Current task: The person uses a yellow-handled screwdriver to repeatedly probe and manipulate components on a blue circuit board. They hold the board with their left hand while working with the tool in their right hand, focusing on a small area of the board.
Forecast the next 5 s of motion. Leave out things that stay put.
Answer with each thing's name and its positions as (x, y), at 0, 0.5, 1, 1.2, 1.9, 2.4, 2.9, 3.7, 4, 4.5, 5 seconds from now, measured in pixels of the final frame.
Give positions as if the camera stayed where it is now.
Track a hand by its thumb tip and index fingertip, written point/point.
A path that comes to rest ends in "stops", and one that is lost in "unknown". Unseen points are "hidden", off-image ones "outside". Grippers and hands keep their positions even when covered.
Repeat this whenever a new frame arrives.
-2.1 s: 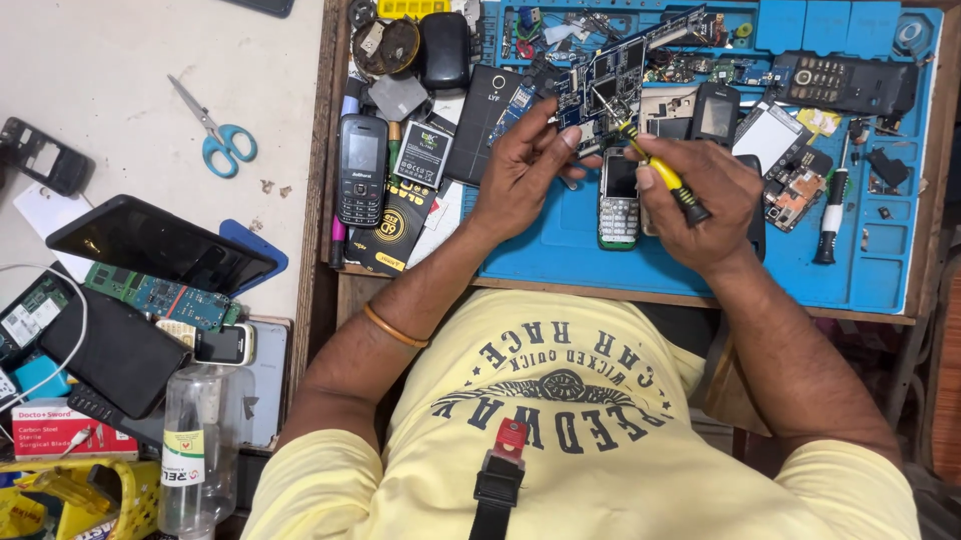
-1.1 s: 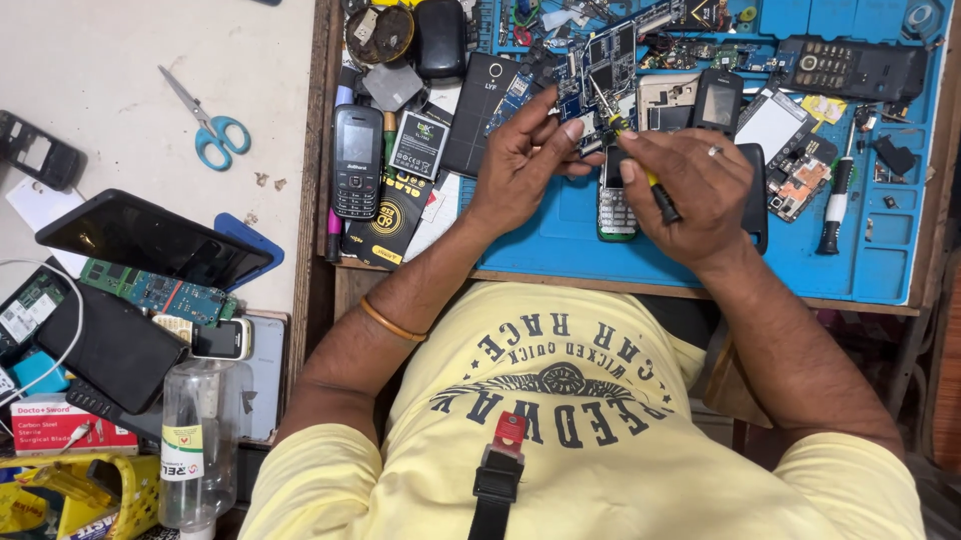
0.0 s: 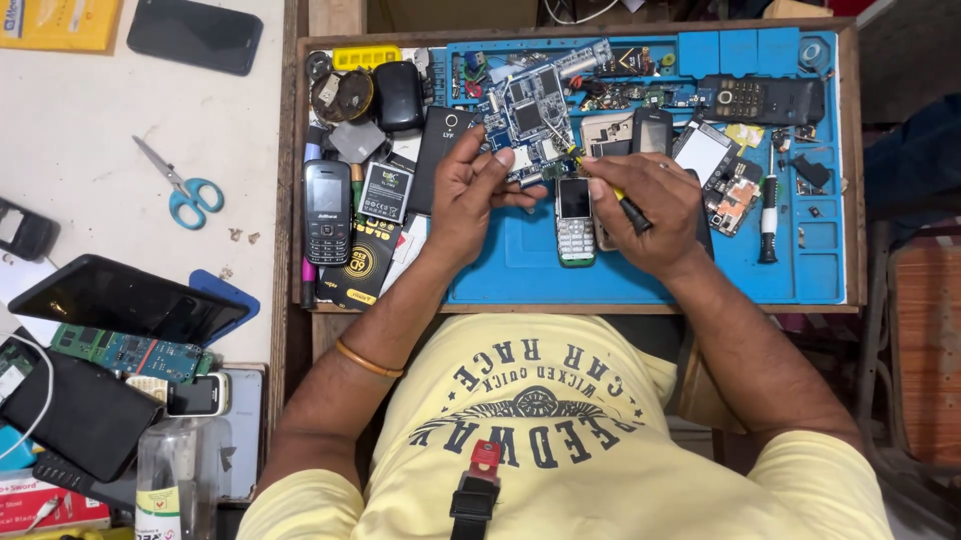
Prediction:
yellow-handled screwdriver: (604, 183) (603, 173) (597, 181) (587, 182) (601, 182) (579, 198) (580, 195) (581, 202) (573, 197) (567, 192) (592, 189)
left hand: (505, 151)/(515, 130) (511, 163)/(516, 124) (521, 172)/(513, 132) (520, 173)/(512, 137) (520, 174)/(515, 139) (515, 154)/(513, 121) (512, 152)/(520, 125) (520, 155)/(521, 127) (522, 162)/(522, 120) (525, 171)/(517, 118) (517, 162)/(511, 117)
right hand: (594, 180)/(590, 164) (594, 172)/(590, 156) (590, 180)/(585, 166) (580, 188)/(577, 172) (598, 180)/(592, 166) (566, 195)/(564, 178) (569, 196)/(566, 179) (565, 200)/(567, 181) (560, 196)/(559, 169) (559, 195)/(554, 168) (582, 188)/(579, 168)

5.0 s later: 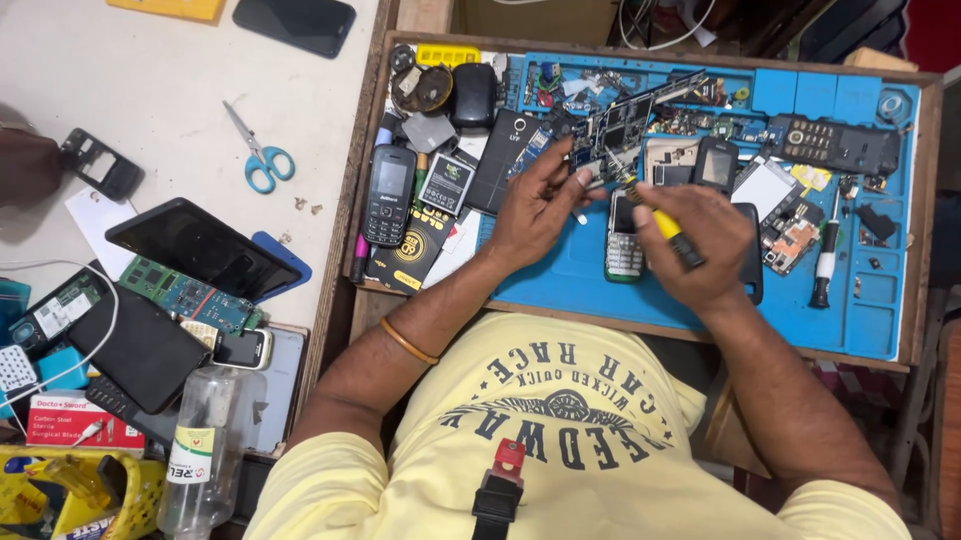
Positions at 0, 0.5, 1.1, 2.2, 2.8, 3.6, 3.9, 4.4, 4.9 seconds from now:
blue circuit board: (619, 129) (622, 140) (626, 142) (611, 134) (605, 126) (617, 123) (615, 122) (608, 128) (598, 134)
yellow-handled screwdriver: (655, 212) (684, 203) (698, 195) (679, 194) (668, 196) (675, 199) (675, 197) (700, 197) (691, 200)
left hand: (580, 179)/(580, 136) (583, 181)/(586, 141) (584, 184)/(591, 147) (579, 171)/(581, 126) (576, 165)/(579, 127) (584, 169)/(590, 128) (584, 169)/(590, 125) (579, 159)/(587, 132) (571, 150)/(578, 137)
right hand: (645, 209)/(645, 190) (676, 197)/(667, 181) (693, 186)/(683, 175) (668, 192)/(666, 174) (655, 198)/(658, 178) (657, 187)/(653, 167) (658, 191)/(657, 169) (686, 191)/(680, 176) (675, 199)/(675, 174)

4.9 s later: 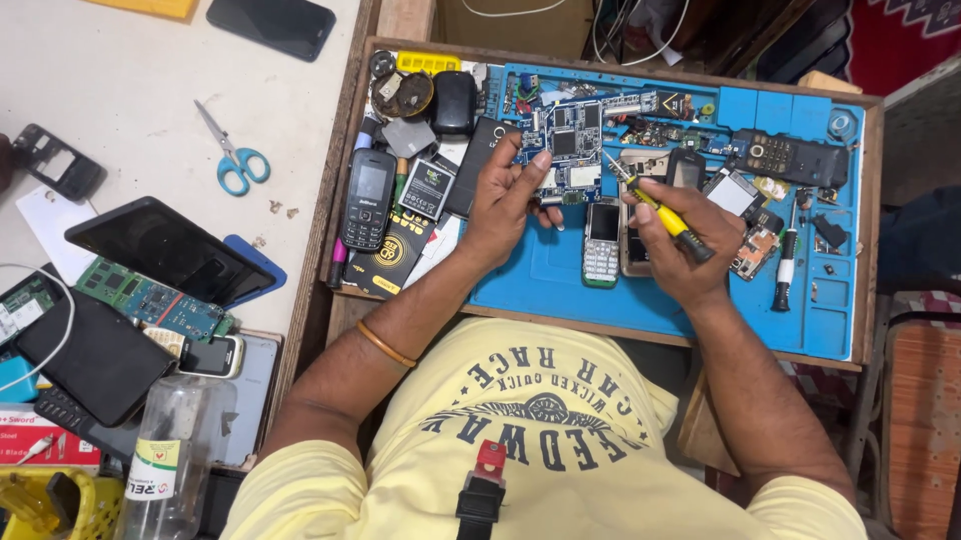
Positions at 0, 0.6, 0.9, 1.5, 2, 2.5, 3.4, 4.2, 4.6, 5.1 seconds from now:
blue circuit board: (569, 143) (582, 155) (585, 157) (597, 154) (592, 155) (593, 154) (582, 141) (578, 141) (566, 137) (576, 152)
yellow-handled screwdriver: (658, 207) (633, 216) (633, 214) (653, 212) (667, 207) (630, 225) (609, 225) (632, 216) stops
left hand: (544, 158)/(550, 145) (554, 169)/(563, 150) (560, 175)/(566, 154) (567, 192)/(562, 151) (567, 193)/(566, 155) (568, 197)/(563, 154) (555, 181)/(555, 138) (548, 174)/(554, 135) stops
right hand: (643, 206)/(642, 182) (617, 212)/(618, 190) (618, 213)/(621, 189) (641, 207)/(637, 189) (658, 199)/(652, 182) (617, 217)/(616, 201) (598, 221)/(596, 202) (616, 213)/(616, 192) stops

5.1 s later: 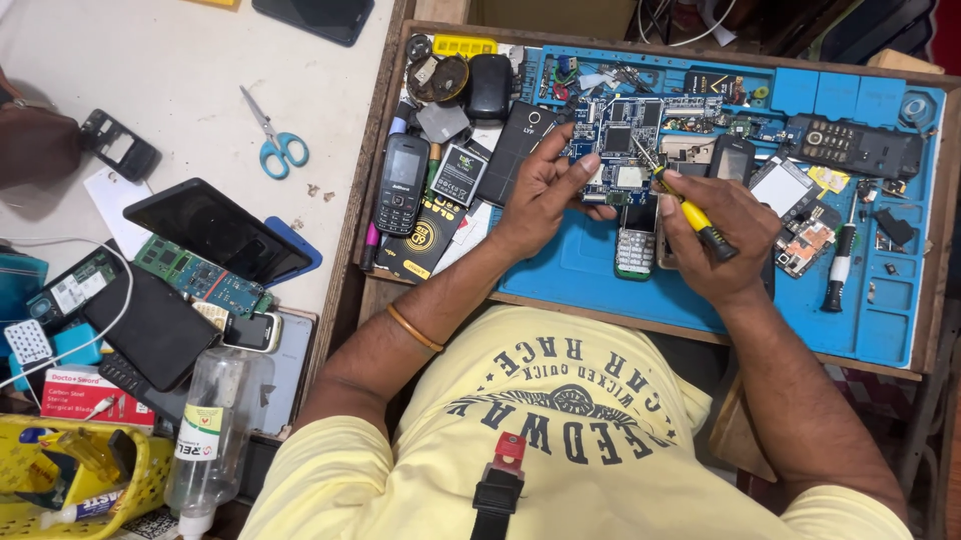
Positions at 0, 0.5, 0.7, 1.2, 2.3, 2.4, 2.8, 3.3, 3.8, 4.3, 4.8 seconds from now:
yellow-handled screwdriver: (683, 202) (684, 200) (681, 206) (691, 201) (685, 209) (676, 209) (649, 224) (644, 219) (655, 218) (671, 210) (670, 204)
left hand: (589, 159)/(599, 124) (601, 174)/(605, 131) (603, 182)/(601, 140) (600, 184)/(597, 139) (598, 184)/(596, 138) (598, 184)/(594, 138) (596, 182)/(590, 136) (584, 165)/(588, 125) stops
right hand: (667, 199)/(671, 177) (669, 197)/(672, 177) (668, 201)/(669, 181) (675, 197)/(675, 176) (666, 198)/(669, 180) (661, 201)/(664, 183) (634, 214)/(634, 193) (630, 213)/(629, 193) (638, 212)/(639, 195) (653, 205)/(654, 186) (652, 203)/(656, 181)

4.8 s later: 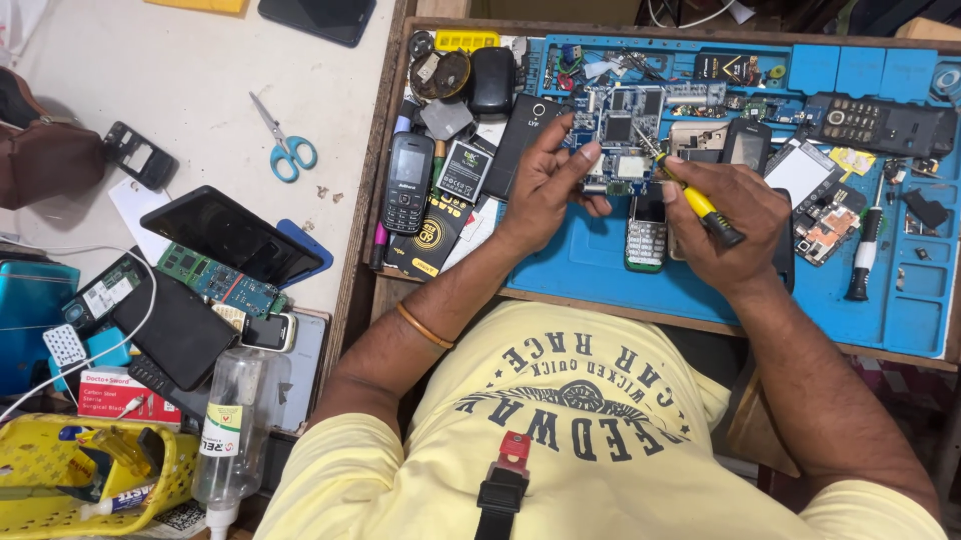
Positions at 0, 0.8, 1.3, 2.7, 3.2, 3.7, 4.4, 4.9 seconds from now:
blue circuit board: (623, 127) (626, 129) (638, 144) (625, 126) (621, 123) (627, 116) (624, 129) (650, 148)
yellow-handled screwdriver: (686, 187) (688, 186) (673, 194) (674, 209) (656, 225) (667, 202) (673, 207) (677, 195)
left hand: (590, 148)/(600, 116) (593, 154)/(597, 116) (603, 166)/(603, 121) (579, 147)/(599, 117) (578, 144)/(593, 111) (589, 154)/(594, 111) (591, 154)/(591, 108) (612, 170)/(614, 109)
right hand: (668, 187)/(671, 164) (670, 186)/(674, 163) (661, 191)/(661, 174) (661, 204)/(659, 186) (640, 219)/(640, 206) (652, 197)/(652, 180) (659, 198)/(654, 181) (659, 192)/(663, 172)

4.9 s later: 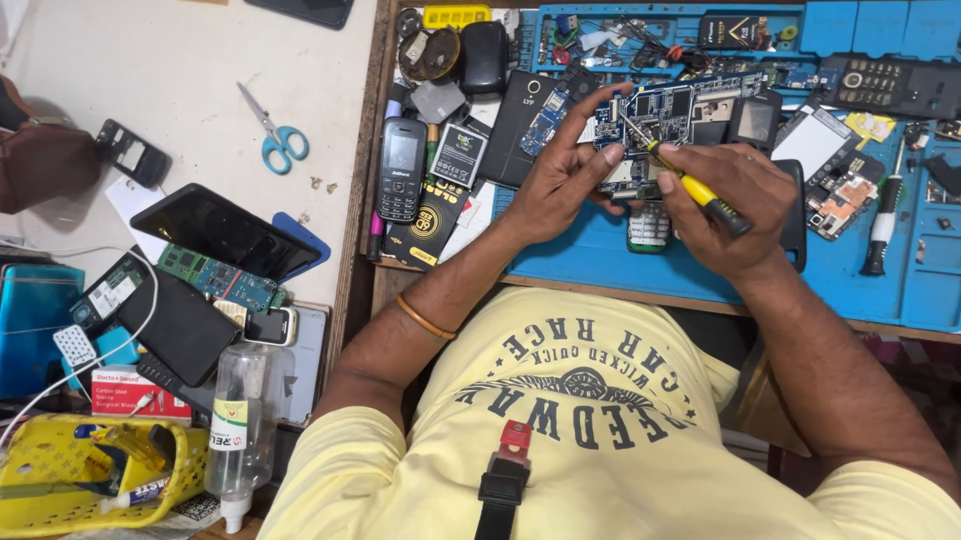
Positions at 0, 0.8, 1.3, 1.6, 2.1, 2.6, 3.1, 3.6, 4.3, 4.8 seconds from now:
blue circuit board: (655, 126) (654, 122) (661, 129) (654, 123) (651, 126) (628, 127) (635, 142) (629, 139) (585, 120) (620, 137)
yellow-handled screwdriver: (683, 175) (691, 180) (684, 173) (683, 175) (678, 178) (690, 178) (672, 178) (647, 200) (677, 167) (680, 179)
left hand: (614, 152)/(615, 85) (615, 146)/(616, 88) (621, 154)/(628, 93) (617, 148)/(621, 89) (616, 146)/(619, 87) (593, 132)/(597, 80) (602, 135)/(615, 95) (596, 124)/(605, 97) (546, 106)/(554, 94) (586, 119)/(593, 82)
right hand: (665, 173)/(668, 151) (670, 172)/(672, 154) (666, 170)/(669, 147) (663, 173)/(667, 150) (659, 175)/(660, 155) (672, 172)/(677, 152) (651, 178)/(655, 155) (633, 199)/(632, 175) (648, 171)/(645, 161) (649, 173)/(653, 171)

